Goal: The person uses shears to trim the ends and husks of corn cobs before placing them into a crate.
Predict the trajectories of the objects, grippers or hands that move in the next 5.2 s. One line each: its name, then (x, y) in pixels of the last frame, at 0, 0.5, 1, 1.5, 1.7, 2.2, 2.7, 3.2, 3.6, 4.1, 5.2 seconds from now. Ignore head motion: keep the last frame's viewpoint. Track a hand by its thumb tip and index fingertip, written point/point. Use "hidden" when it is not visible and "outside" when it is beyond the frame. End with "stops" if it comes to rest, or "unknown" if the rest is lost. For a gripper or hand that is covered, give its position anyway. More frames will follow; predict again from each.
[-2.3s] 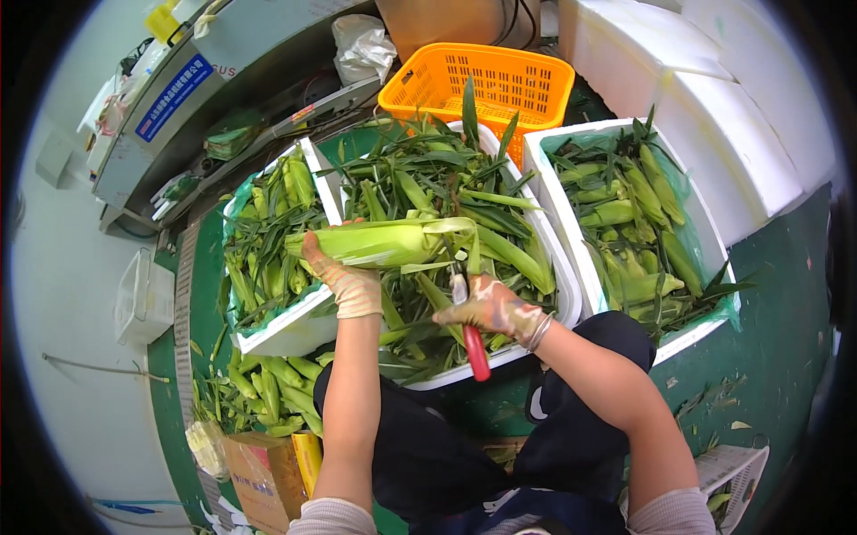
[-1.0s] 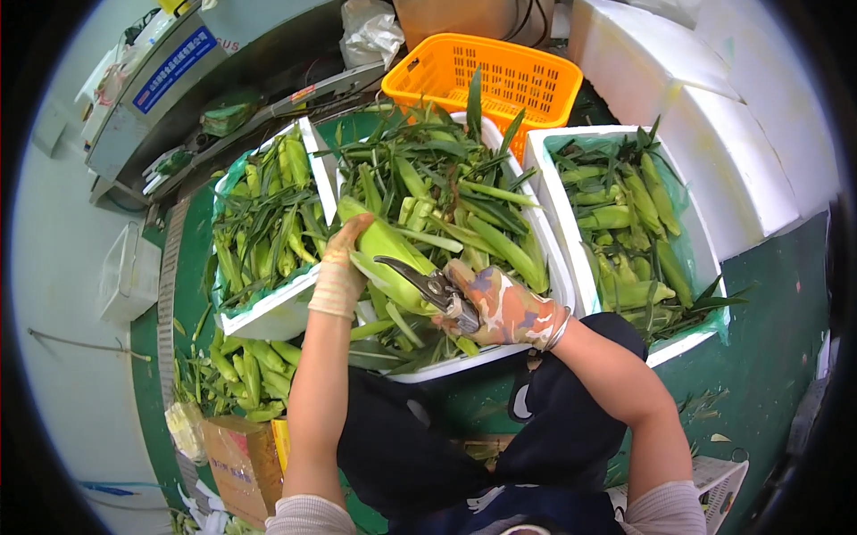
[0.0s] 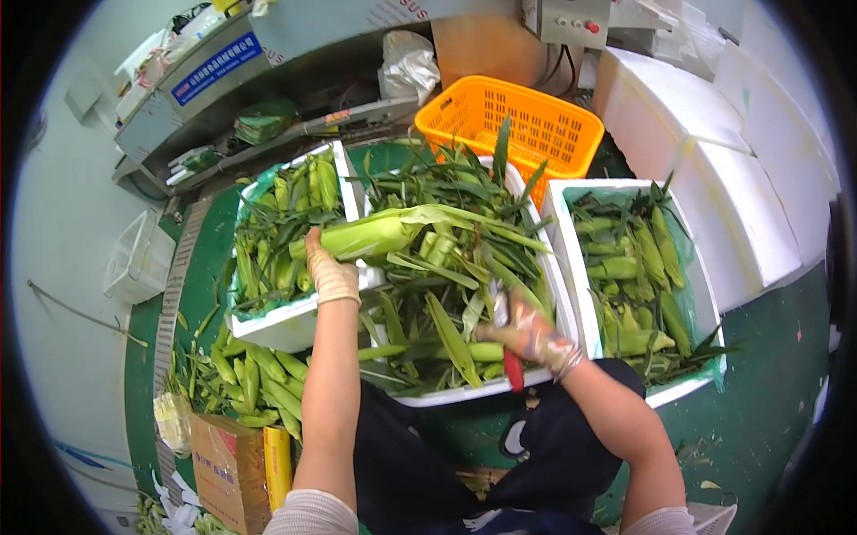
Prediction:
red-handled pruning shears: (505, 325) (462, 316) (473, 306) (534, 276) (487, 288) (591, 240) (469, 308) (467, 287) (504, 213) (527, 352) (445, 388)
corn cob with loose pale green husk: (364, 238) (364, 246) (401, 234) (406, 260) (405, 267) (429, 288) (425, 292) (398, 330) (427, 413) (458, 447) (395, 332)
left hand: (315, 224)/(331, 224) (315, 229)/(326, 227) (360, 223)/(343, 202) (347, 224)/(357, 218) (362, 220)/(376, 228) (381, 231)/(400, 218) (431, 244)/(429, 228) (372, 265)/(389, 248) (360, 252)/(370, 260) (448, 431)/(446, 429) (404, 316)/(411, 311)
right hand: (476, 332)/(507, 295) (434, 323)/(456, 297) (455, 292)/(470, 289) (503, 273)/(525, 268) (453, 299)/(484, 265) (567, 238)/(570, 236) (437, 315)/(457, 289) (439, 308)/(448, 289) (482, 223)/(516, 199) (488, 358)/(509, 346) (431, 412)/(453, 375)

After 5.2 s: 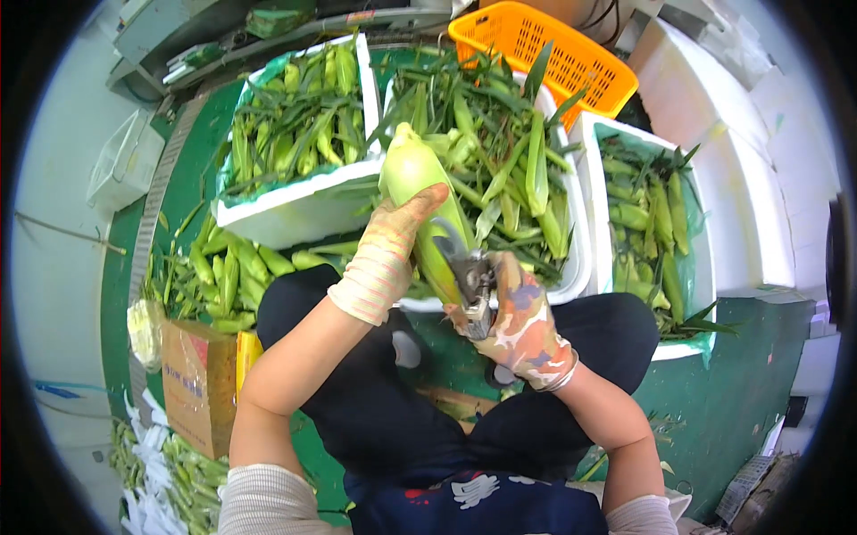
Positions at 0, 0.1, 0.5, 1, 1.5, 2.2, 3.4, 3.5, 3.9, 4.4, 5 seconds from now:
red-handled pruning shears: (471, 284) (477, 270) (502, 220) (571, 152) (467, 243) (586, 145) (516, 192) (506, 217) (484, 235) (497, 243) (519, 200)
corn cob with loose pale green husk: (423, 207) (433, 189) (446, 213) (448, 216) (435, 192) (484, 253) (427, 182) (418, 176) (403, 199) (420, 207) (431, 201)
left hand: (438, 189)/(439, 192) (439, 175)/(434, 177) (426, 167)/(459, 181) (447, 173)/(465, 192) (441, 165)/(441, 171) (495, 243)/(491, 244) (448, 198)/(441, 174) (444, 194)/(426, 166) (432, 209)/(424, 180) (445, 210)/(451, 193) (447, 227)/(449, 179)
right hand: (450, 312)/(483, 268) (460, 290)/(481, 260) (469, 256)/(474, 252) (541, 164)/(549, 158) (459, 269)/(477, 245) (575, 146)/(594, 145) (498, 206)/(517, 185) (484, 239)/(507, 208) (459, 246)/(482, 240) (479, 249)/(473, 241) (488, 194)/(510, 192)

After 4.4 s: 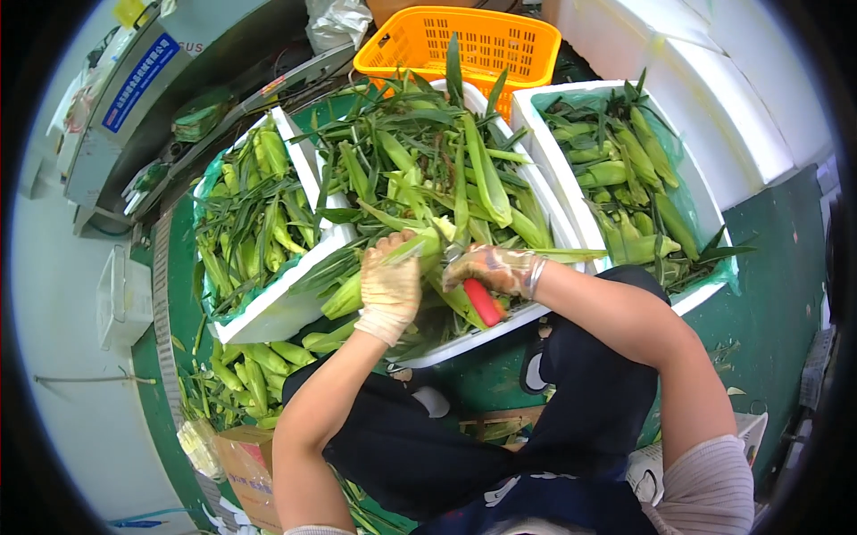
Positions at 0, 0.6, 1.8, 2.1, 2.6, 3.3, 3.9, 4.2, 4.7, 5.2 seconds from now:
red-handled pruning shears: (469, 281) (475, 228) (517, 134) (458, 197) (455, 169) (415, 212) (646, 171) (613, 197) (622, 145) (471, 179)
corn cob with loose pale green husk: (382, 274) (386, 270) (393, 302) (405, 288) (390, 237) (347, 213) hidden hidden hidden hidden
green corn cob: hidden hidden hidden hidden hidden hidden hidden hidden (623, 108) (384, 163)
left hand: (409, 265)/(407, 246) (410, 291)/(398, 236) (365, 247)/(423, 263) (382, 212)/(444, 246) (319, 192)/(380, 193) (265, 214)/(321, 189) (216, 390)/(220, 385) (195, 383)/(191, 385) (356, 209)/(348, 170) (408, 211)/(371, 146)
right hand: (452, 295)/(446, 286) (438, 239)/(465, 219) (495, 150)/(513, 131) (435, 208)/(455, 182) (447, 187)/(468, 173) (388, 210)/(423, 194) (625, 172)/(631, 179) (597, 182)/(598, 195) (595, 135)/(626, 125) (449, 216)/(471, 159)

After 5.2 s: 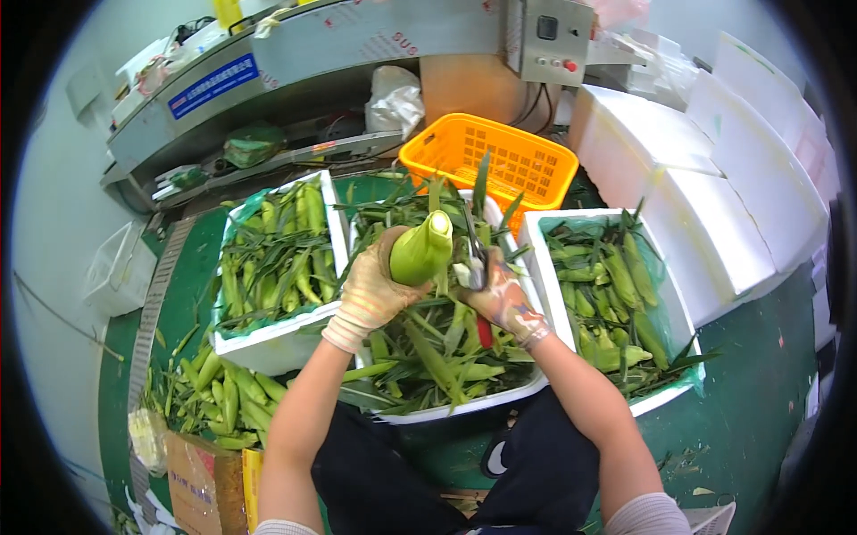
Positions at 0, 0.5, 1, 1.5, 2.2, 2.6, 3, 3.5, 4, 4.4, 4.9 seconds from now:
red-handled pruning shears: (478, 278) (462, 326) (493, 314) (453, 315) (458, 332) (472, 311) (455, 336) (466, 317) (495, 267) (456, 276) (520, 242)
green corn cob: (419, 251) (370, 308) (369, 288) (402, 268) (384, 274) (400, 311) (394, 317) (375, 275) (384, 297) (392, 277) (433, 259)
left hand: (428, 290)/(413, 236) (392, 316)/(392, 291) (381, 308)/(394, 275) (392, 262)/(392, 257) (397, 290)/(375, 271) (417, 323)/(405, 288) (404, 299)/(409, 292) (338, 256)/(347, 261) (347, 251)/(373, 259) (354, 258)/(376, 259) (426, 324)/(403, 297)
right hand: (455, 302)/(481, 263) (433, 338)/(448, 328) (468, 318)/(476, 317) (441, 332)/(455, 307) (440, 350)/(464, 319) (457, 331)/(465, 322) (426, 346)/(446, 307) (441, 306)/(452, 313) (471, 253)/(472, 264) (416, 268)/(444, 253) (516, 223)/(508, 226)

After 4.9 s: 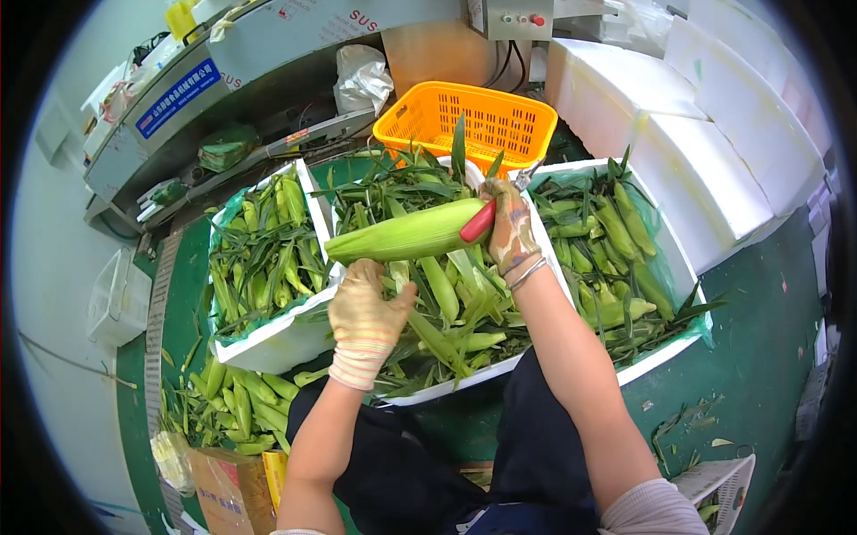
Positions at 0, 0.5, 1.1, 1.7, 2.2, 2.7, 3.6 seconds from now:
red-handled pruning shears: (498, 203) (489, 244) (477, 286) stops
green corn cob: (408, 233) (421, 267) (436, 259) (397, 304) hidden hidden hidden
green corn cob: hidden hidden hidden hidden hidden (636, 285) (314, 267)
left hand: (410, 302)/(382, 277) (423, 303)/(404, 267) (415, 273)/(430, 273) (385, 331)/(382, 292) (226, 398)/(212, 401) (367, 306)/(366, 290) (262, 247)/(284, 245)
right hand: (490, 183)/(482, 188) (459, 247)/(484, 228) (415, 325)/(407, 298) (507, 267)/(514, 271) (626, 298)/(627, 295) (628, 299)/(629, 280) (471, 285)/(484, 259)

